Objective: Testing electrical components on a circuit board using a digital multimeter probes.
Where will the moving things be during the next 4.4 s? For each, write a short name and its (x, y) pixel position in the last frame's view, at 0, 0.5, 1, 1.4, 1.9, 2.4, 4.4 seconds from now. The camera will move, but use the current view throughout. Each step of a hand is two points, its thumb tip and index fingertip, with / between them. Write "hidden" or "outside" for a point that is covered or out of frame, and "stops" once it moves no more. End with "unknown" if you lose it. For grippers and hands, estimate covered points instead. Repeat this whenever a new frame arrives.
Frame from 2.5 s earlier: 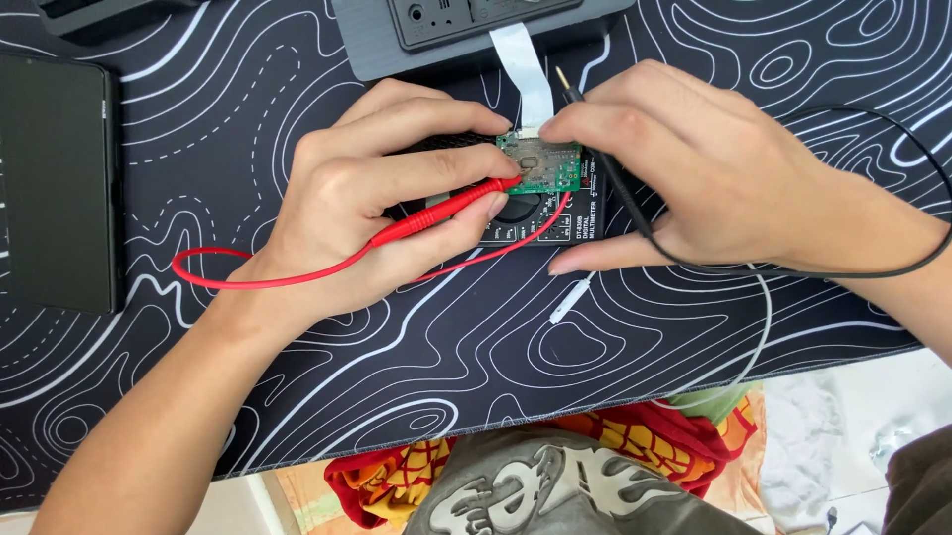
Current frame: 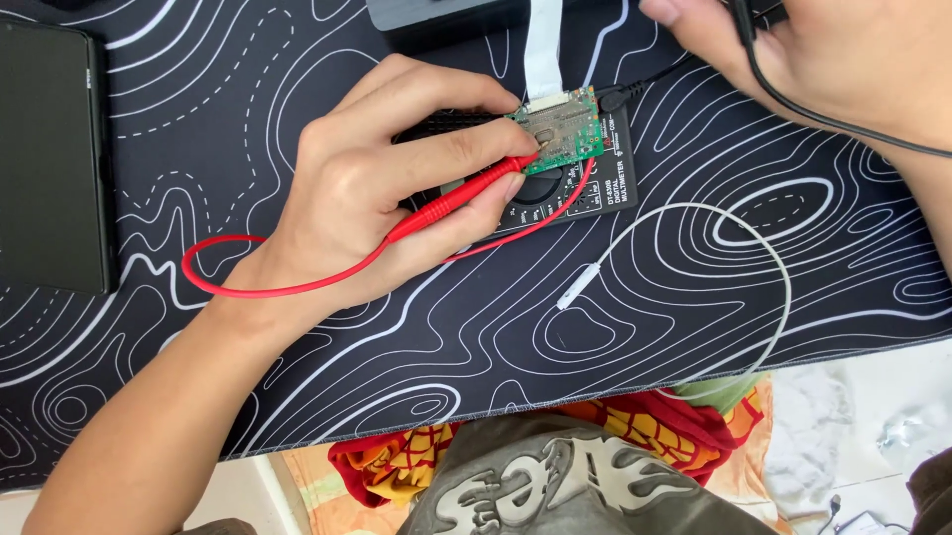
black multimeter probe: hidden (738, 100) (728, 91) (728, 90) (714, 114) (733, 100) hidden
left hand: (519, 160)/(530, 155) (524, 162)/(535, 147) (527, 164)/(538, 147) (524, 163)/(540, 143) (527, 158)/(541, 135) (519, 167)/(542, 145) (507, 177)/(534, 150)

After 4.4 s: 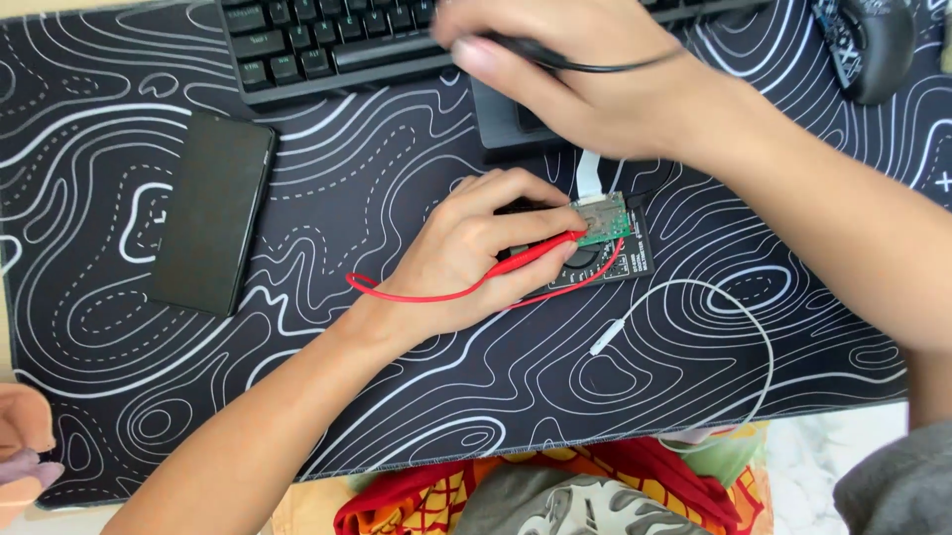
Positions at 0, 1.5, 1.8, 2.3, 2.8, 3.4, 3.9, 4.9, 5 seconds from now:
black multimeter probe: hidden (713, 206) (714, 209) (712, 216) (723, 205) (722, 207) (708, 210) (723, 229) (715, 219)
small green circuit board: (599, 220) (615, 211) stops
left hand: (572, 242)/(588, 227) (579, 239)/(596, 224) (581, 238)/(599, 221) (582, 239)/(599, 224) (583, 241)/(599, 225) (582, 238)/(593, 225) (585, 235)/(596, 222) (582, 224)/(590, 215) (579, 219)/(591, 208)

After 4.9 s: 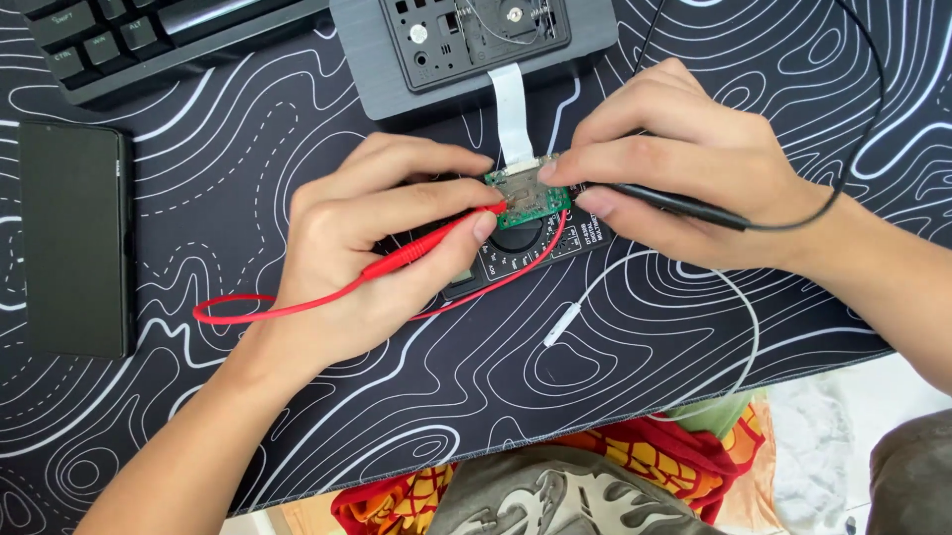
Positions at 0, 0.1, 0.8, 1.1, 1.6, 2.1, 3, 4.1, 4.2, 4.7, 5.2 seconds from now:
red multimeter probe: (427, 242) (420, 244) (462, 284) (461, 281) (458, 276) (456, 265) (451, 251) (459, 274) (463, 275) (456, 270) (448, 246)
black multimeter probe: (669, 202) (658, 191) (633, 223) (639, 216) (668, 155) (630, 167) (684, 179) (625, 200) (621, 202) (632, 185) (651, 159)
left hand: (490, 217)/(501, 202) (484, 213)/(498, 196) (523, 263)/(533, 236) (522, 261)/(527, 243) (495, 238)/(496, 214) (497, 234)/(495, 214) (492, 224)/(500, 213) (515, 252)/(527, 222) (519, 257)/(530, 223) (509, 248)/(527, 218) (496, 226)/(506, 205)
right hand: (582, 196)/(548, 180) (593, 182)/(547, 177) (565, 233)/(551, 221) (577, 229)/(562, 227) (610, 162)/(561, 119) (554, 233)/(546, 152) (605, 166)/(607, 140) (551, 249)/(551, 213) (554, 245)/(552, 217) (587, 203)/(552, 188) (590, 170)/(586, 155)

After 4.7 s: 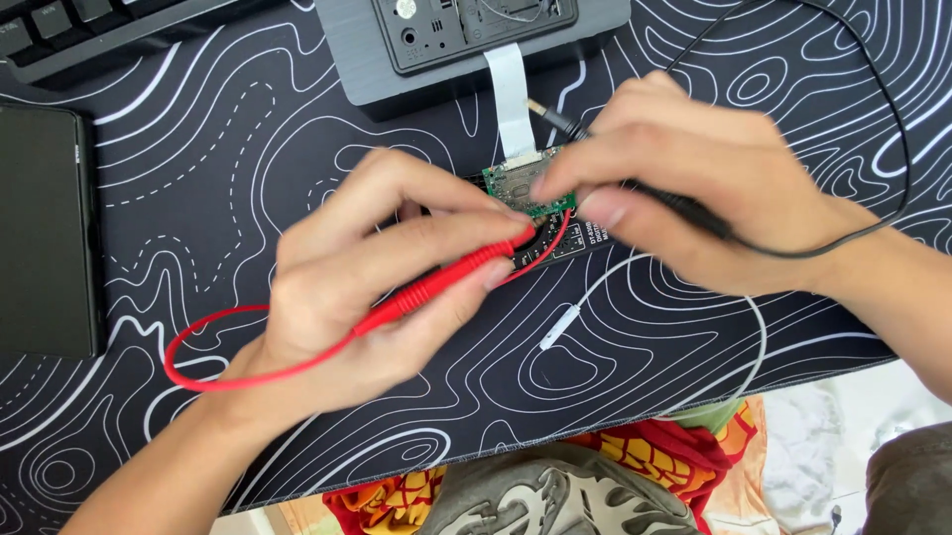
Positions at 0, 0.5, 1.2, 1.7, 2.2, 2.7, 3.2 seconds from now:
red multimeter probe: (443, 278) (436, 247) (449, 248) (432, 243) (427, 246) (421, 259) (436, 249)
black multimeter probe: (643, 183) (664, 153) (676, 141) (655, 169) (641, 169) (639, 157) (636, 155)
small green circuit board: (530, 186) (528, 186) (563, 188) (547, 193) (533, 193) (520, 189) (523, 183)
left hand: (503, 254)/(524, 220) (489, 225)/(501, 202) (513, 225)/(526, 204) (491, 228)/(509, 204) (490, 223)/(505, 205) (474, 226)/(489, 204) (496, 240)/(501, 203)
right hand: (592, 203)/(552, 184) (595, 163)/(591, 145) (596, 177)/(591, 158) (588, 191)/(588, 178) (566, 192)/(566, 170) (556, 166)/(573, 159) (554, 173)/(571, 162)

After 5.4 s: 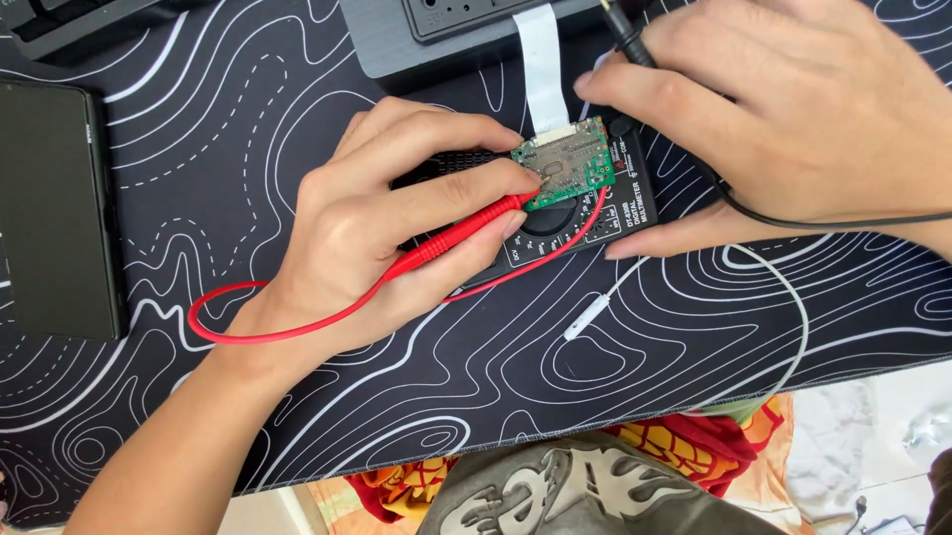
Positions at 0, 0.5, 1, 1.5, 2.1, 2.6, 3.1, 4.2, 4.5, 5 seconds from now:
red multimeter probe: (454, 235) (444, 227) (439, 227) (422, 229) (422, 233) (432, 231) (432, 229) (438, 227) (442, 227) (436, 233)
black multimeter probe: (669, 107) (695, 110) (721, 112) (640, 119) (650, 115) (732, 128) (704, 136) (703, 134) (703, 132) (699, 139)
small green circuit board: (564, 163) (552, 160) (550, 157) (536, 163) (538, 161) stops
left hand: (516, 201)/(528, 184) (505, 194)/(518, 177) (505, 190)/(517, 177) (492, 202)/(507, 183) (485, 202)/(502, 179) (494, 193)/(513, 174) (497, 193)/(514, 175) stops

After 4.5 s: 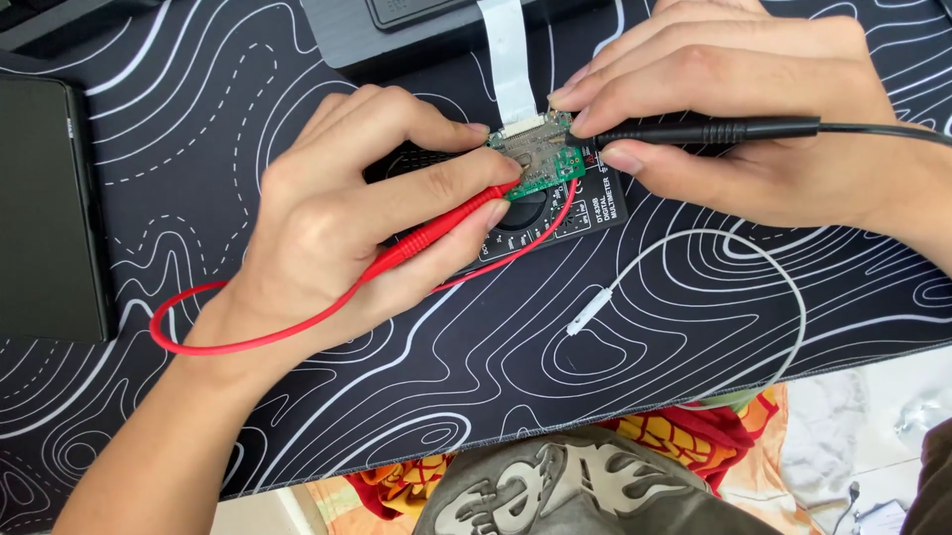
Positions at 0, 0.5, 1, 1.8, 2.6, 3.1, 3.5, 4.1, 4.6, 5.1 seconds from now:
red multimeter probe: (434, 230) (428, 237) (433, 235) (438, 233) (413, 230) (420, 212) (408, 206) (418, 204) (413, 203) (413, 197)

